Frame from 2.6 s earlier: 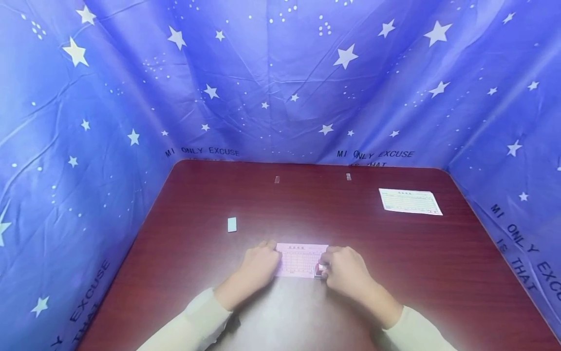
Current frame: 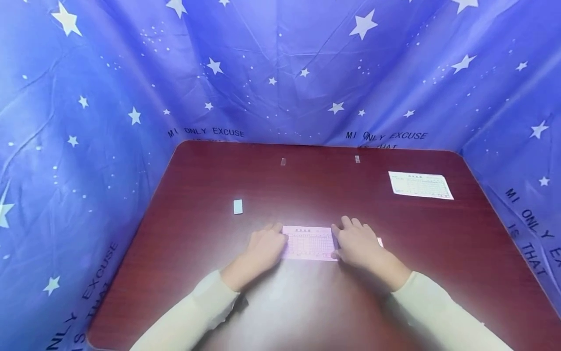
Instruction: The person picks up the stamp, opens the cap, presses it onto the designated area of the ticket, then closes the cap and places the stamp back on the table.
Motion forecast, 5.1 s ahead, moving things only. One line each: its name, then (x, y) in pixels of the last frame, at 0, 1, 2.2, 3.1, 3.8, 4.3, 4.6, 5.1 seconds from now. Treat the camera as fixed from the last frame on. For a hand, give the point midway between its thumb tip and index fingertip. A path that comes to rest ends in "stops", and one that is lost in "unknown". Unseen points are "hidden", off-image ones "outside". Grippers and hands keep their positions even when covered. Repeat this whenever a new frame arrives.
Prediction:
pink paper ticket: (309, 243) (311, 239) (309, 238) (427, 193) (424, 186) stops
right hand: (337, 242) (333, 229) (338, 224) (466, 183) (461, 177) (453, 179) (411, 201) (378, 244)

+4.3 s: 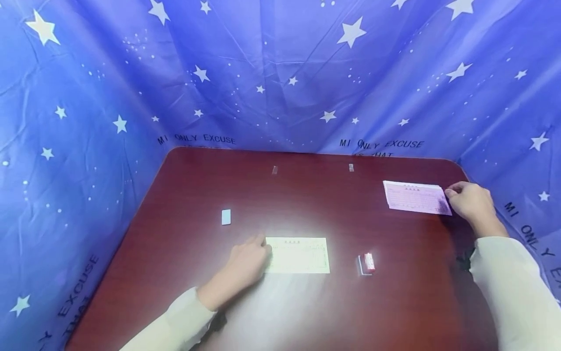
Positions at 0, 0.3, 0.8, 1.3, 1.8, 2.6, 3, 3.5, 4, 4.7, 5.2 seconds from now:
red and white stamp: (366, 263) (366, 263) (364, 263) (326, 261) (318, 267) stops
right hand: (450, 190) (405, 213) (369, 259) (332, 261) (325, 262) (326, 267) (326, 268) (327, 271) stops

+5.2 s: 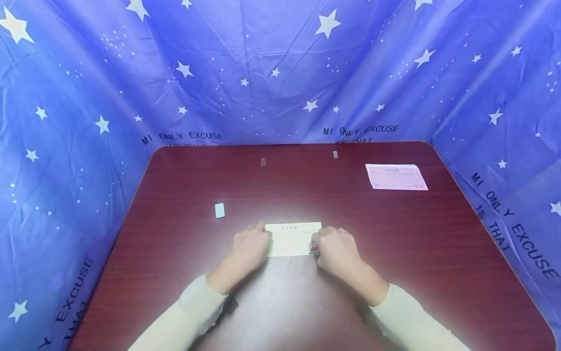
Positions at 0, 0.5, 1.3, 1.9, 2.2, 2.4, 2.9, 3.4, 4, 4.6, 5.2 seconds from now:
red and white stamp: (314, 247) (351, 233) hidden hidden hidden hidden hidden hidden hidden (351, 241) (351, 241)
right hand: (323, 252) (353, 228) (336, 222) (323, 232) (324, 232) (325, 233) (325, 232) (325, 232) (324, 233) (313, 227) (318, 224)

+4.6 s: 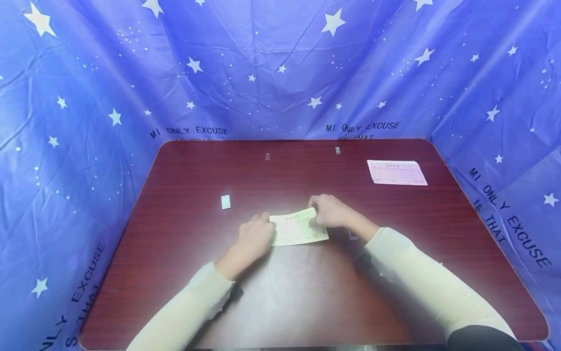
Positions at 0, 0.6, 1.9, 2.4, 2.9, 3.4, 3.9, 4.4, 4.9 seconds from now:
pale yellow paper ticket: (298, 228) (298, 227) (403, 169) (406, 171) (399, 174) (395, 174) stops
right hand: (317, 218) (321, 215) (434, 159) (439, 161) (427, 161) (406, 168) (401, 171) stops

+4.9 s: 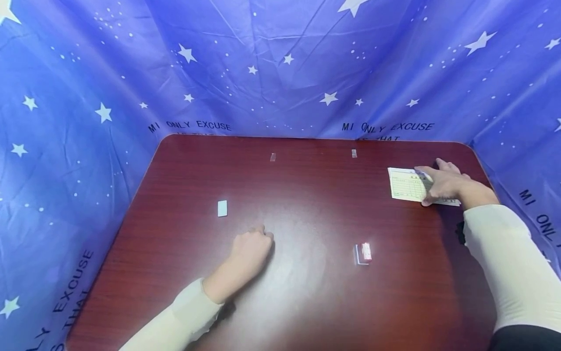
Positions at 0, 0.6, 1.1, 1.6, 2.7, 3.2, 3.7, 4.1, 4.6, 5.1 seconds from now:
red and white stamp: (364, 253) (364, 253) (364, 253) (364, 253) (362, 255) (351, 242) (318, 244) stops
light blue stamp cap: (222, 208) (222, 208) (222, 208) (222, 208) (225, 210) (258, 227) (299, 248) stops
left hand: (267, 246) (267, 245) (268, 245) (267, 245) (232, 213) (263, 225) (309, 250) (308, 252) stops
right hand: (427, 186) (427, 185) (427, 185) (426, 184) (368, 239) (357, 242) (326, 245) (325, 248) stops

